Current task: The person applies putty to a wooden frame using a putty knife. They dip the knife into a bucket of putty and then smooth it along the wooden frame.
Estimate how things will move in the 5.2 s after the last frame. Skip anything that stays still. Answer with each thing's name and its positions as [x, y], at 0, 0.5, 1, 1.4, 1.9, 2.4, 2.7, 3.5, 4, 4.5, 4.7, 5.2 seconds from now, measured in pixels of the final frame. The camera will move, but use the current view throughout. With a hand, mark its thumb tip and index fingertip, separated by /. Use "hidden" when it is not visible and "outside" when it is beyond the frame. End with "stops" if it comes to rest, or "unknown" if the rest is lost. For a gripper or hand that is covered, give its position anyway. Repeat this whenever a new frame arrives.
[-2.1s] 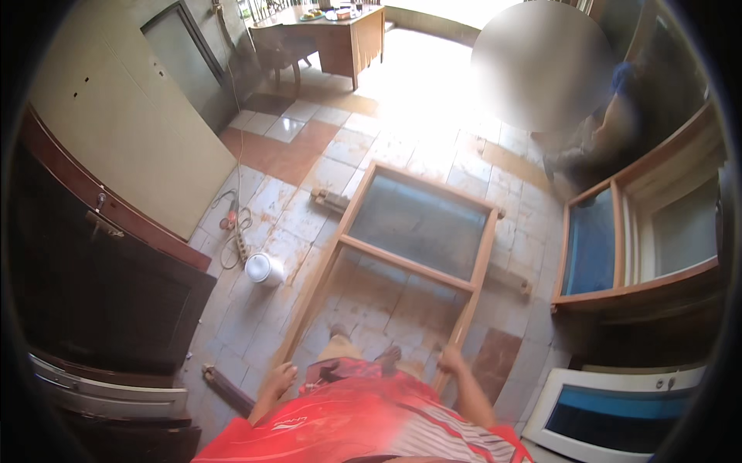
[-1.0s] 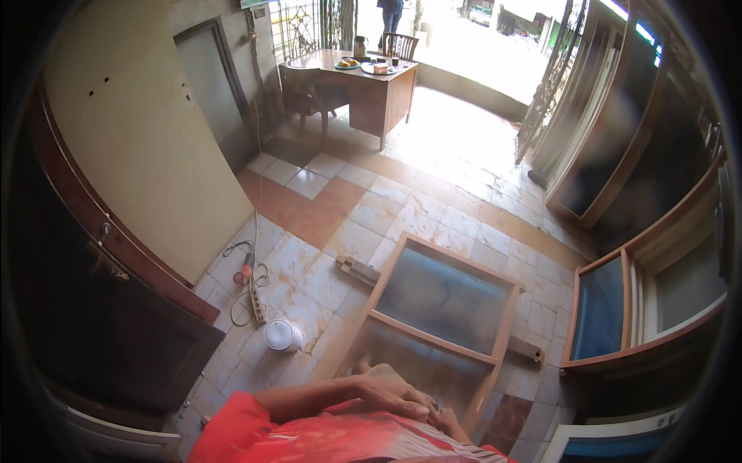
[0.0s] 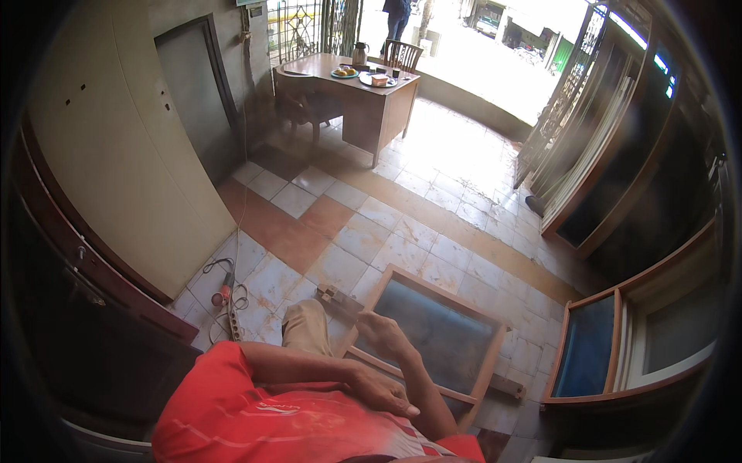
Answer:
putty knife: [352, 310] [331, 355] [383, 319] [333, 349] [342, 276] [295, 255] [263, 251] [245, 336] [240, 371] [274, 376] [282, 379] [300, 361]
white putty bucket: [259, 368] [259, 368] [259, 368] [259, 368] [259, 368] [259, 368] [259, 368] [259, 368] [259, 368] [259, 368] [296, 369] [301, 362]
round white bucket lid: [253, 367] [253, 367] [253, 367] [253, 367] [253, 367] [253, 367] [253, 367] [253, 367] [253, 367] [253, 367] [296, 368] [311, 346]
left hand: [417, 415]/[402, 425] [313, 294]/[311, 318] [254, 260]/[255, 255] [254, 253]/[256, 253] [291, 205]/[289, 201] [300, 187]/[297, 186] [293, 181]/[295, 186] [352, 329]/[368, 335] [357, 333]/[367, 339] [314, 347]/[329, 355] [300, 351]/[315, 358] [330, 338]/[325, 342]
right hand: [362, 328]/[361, 319] [418, 381]/[422, 385] [379, 323]/[384, 328] [327, 348]/[331, 358] [335, 268]/[331, 285] [289, 246]/[282, 253] [260, 238]/[262, 250] [230, 371]/[230, 370] [246, 370]/[246, 373] [279, 373]/[279, 376] [282, 374]/[280, 378] [301, 353]/[301, 362]

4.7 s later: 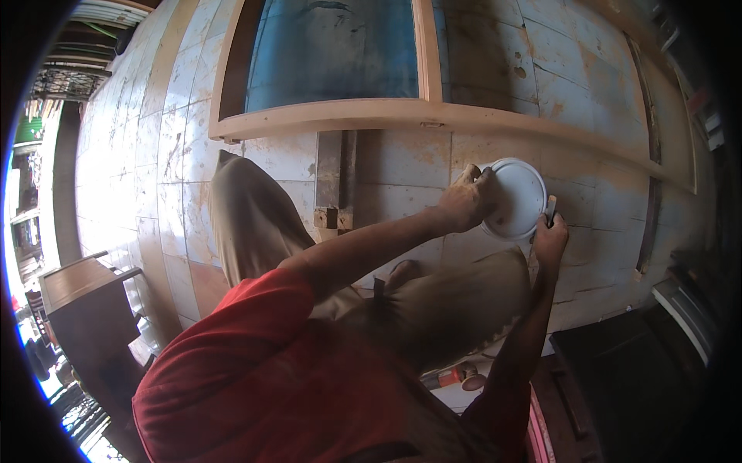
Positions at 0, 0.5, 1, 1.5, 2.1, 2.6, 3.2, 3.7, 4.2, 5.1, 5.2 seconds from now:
putty knife: [551, 211] [547, 189] [519, 188] [498, 187] [522, 192] [306, 124] [286, 131] [286, 131] [276, 126] [262, 126] [260, 128]
white putty bucket: [506, 199] [497, 195] [484, 188] stops
round white bucket lid: [512, 199] [481, 187] [352, 225] stops
left hand: [494, 208]/[489, 170] [436, 157]/[446, 165] [356, 194]/[352, 177] [207, 127]/[212, 119] [241, 94]/[218, 82] [226, 88]/[230, 102] [229, 86]/[233, 99] [232, 85]/[236, 93] stops
right hand: [543, 215]/[547, 214] [530, 198]/[538, 188] [499, 202]/[500, 200] [503, 192]/[506, 204] [524, 199]/[520, 201] [309, 131]/[308, 129] [297, 151]/[286, 124] [292, 135]/[289, 121] [283, 133]/[284, 121] [263, 128]/[267, 118] [261, 128]/[265, 118]

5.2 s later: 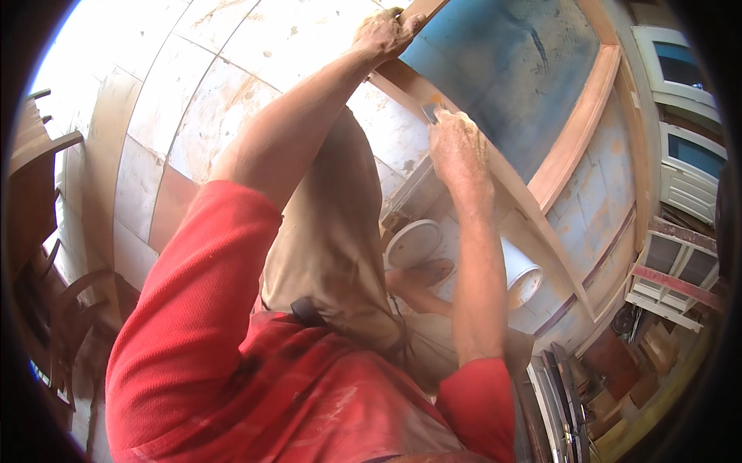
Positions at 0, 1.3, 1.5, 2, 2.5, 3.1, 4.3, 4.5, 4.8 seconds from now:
putty knife: [434, 113] [406, 96] [398, 74] [426, 99] [474, 138] [455, 130] [453, 133] [460, 146] [451, 132]
left hand: [425, 18]/[401, 13] [305, 105]/[282, 55] [307, 103]/[284, 53] [304, 103]/[282, 54] [301, 103]/[281, 50] [298, 102]/[277, 48] [303, 104]/[283, 52] stops
right hand: [442, 122]/[443, 107] [414, 99]/[414, 90] [418, 87]/[414, 79] [444, 108]/[437, 101] [488, 144]/[480, 136] [460, 149]/[465, 131] [460, 147]/[462, 131] [464, 158]/[467, 144] [449, 147]/[458, 132]

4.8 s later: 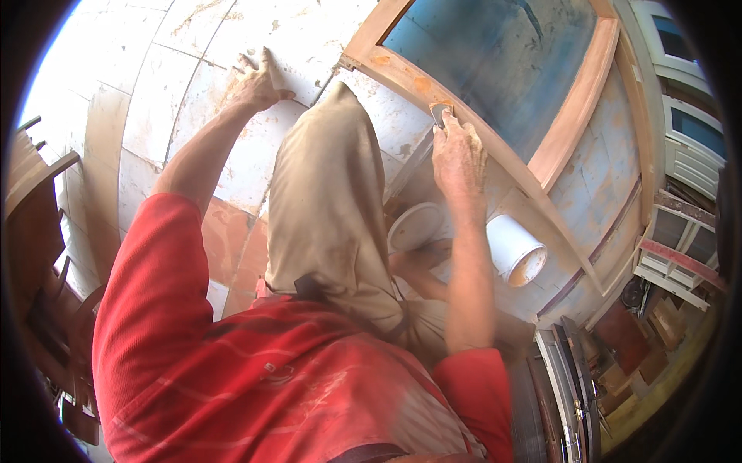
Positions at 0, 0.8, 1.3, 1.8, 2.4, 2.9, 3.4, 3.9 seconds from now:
putty knife: [442, 116] [516, 221] [498, 290] [506, 283] [500, 275] [481, 304] [524, 314] [519, 286]
round white bucket lid: [415, 227] [415, 227] [415, 227] [415, 227] [415, 227] [496, 232] [540, 301] [527, 270]
left hand: [293, 96]/[265, 49] [287, 95]/[260, 48] [274, 84]/[254, 40] [243, 89]/[236, 64] [421, 195]/[431, 186] [479, 230]/[484, 229] [528, 288]/[531, 284] [533, 248]/[533, 241]
right hand: [440, 131]/[449, 114] [519, 228]/[517, 214] [489, 291]/[495, 286] [507, 283]/[506, 279] [492, 280]/[494, 278] [478, 306]/[470, 302] [526, 312]/[520, 302] [521, 279]/[518, 280]

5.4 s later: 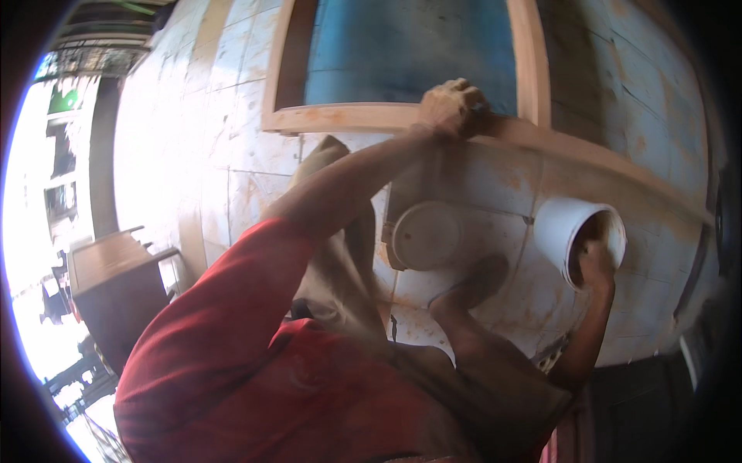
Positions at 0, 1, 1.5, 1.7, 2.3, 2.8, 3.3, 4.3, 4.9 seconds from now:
putty knife: hidden [598, 161] [581, 158] [592, 152] [581, 160] [592, 160] [589, 217] [604, 280] [595, 281]
white putty bucket: [579, 240] [579, 240] [579, 240] [579, 240] [579, 240] [579, 240] [579, 240] [578, 230] [564, 236]
round white bucket lid: [428, 236] [428, 236] [428, 236] [428, 236] [428, 236] [428, 236] [428, 236] [428, 238] [499, 281]
left hand: [469, 111]/[466, 99] [477, 111]/[472, 109] [478, 109]/[473, 108] [479, 109]/[472, 109] [478, 112]/[473, 110] [478, 109]/[472, 110] [479, 110]/[472, 110] [441, 212]/[447, 196] [550, 238]/[527, 226]
right hand: [581, 244]/[584, 245] [602, 172]/[603, 159] [597, 178]/[591, 156] [597, 173]/[596, 153] [590, 176]/[588, 160] [594, 175]/[597, 161] [595, 232]/[596, 221] [593, 270]/[597, 271] [589, 279]/[582, 281]

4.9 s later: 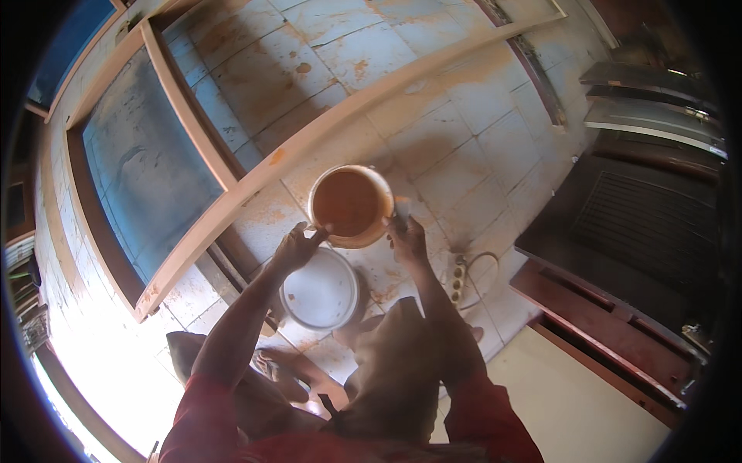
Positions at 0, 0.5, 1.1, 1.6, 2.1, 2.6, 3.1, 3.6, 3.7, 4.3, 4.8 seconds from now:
putty knife: [401, 212] [479, 391] [539, 354] [557, 164] [400, 109] [334, 129] [332, 130] [409, 138] [466, 126] [565, 86] [545, 48]
white putty bucket: [350, 206] [313, 227] [213, 262] [322, 245] [396, 228] [428, 220] [404, 227] [413, 232] [417, 226] [464, 178] [514, 88]
round white bucket lid: [319, 288] [320, 299] [273, 332] [406, 276] [477, 272] [490, 285] [475, 285] [475, 295] [477, 288] [534, 236] [565, 130]
left hand: [326, 228]/[313, 231] [289, 266]/[287, 271] [247, 326]/[244, 321] [346, 280]/[363, 285] [418, 265]/[413, 270] [431, 257]/[414, 263] [415, 263]/[397, 272] [420, 267]/[404, 271] [418, 261]/[409, 266] [490, 198]/[482, 215] [529, 99]/[527, 107]
right hand: [391, 217]/[392, 222] [473, 397]/[470, 406] [539, 368]/[534, 368] [565, 175]/[560, 180] [418, 103]/[412, 109] [354, 134]/[337, 123] [353, 137]/[340, 128] [424, 135]/[417, 132] [476, 129]/[469, 128] [573, 89]/[569, 94] [551, 52]/[545, 54]

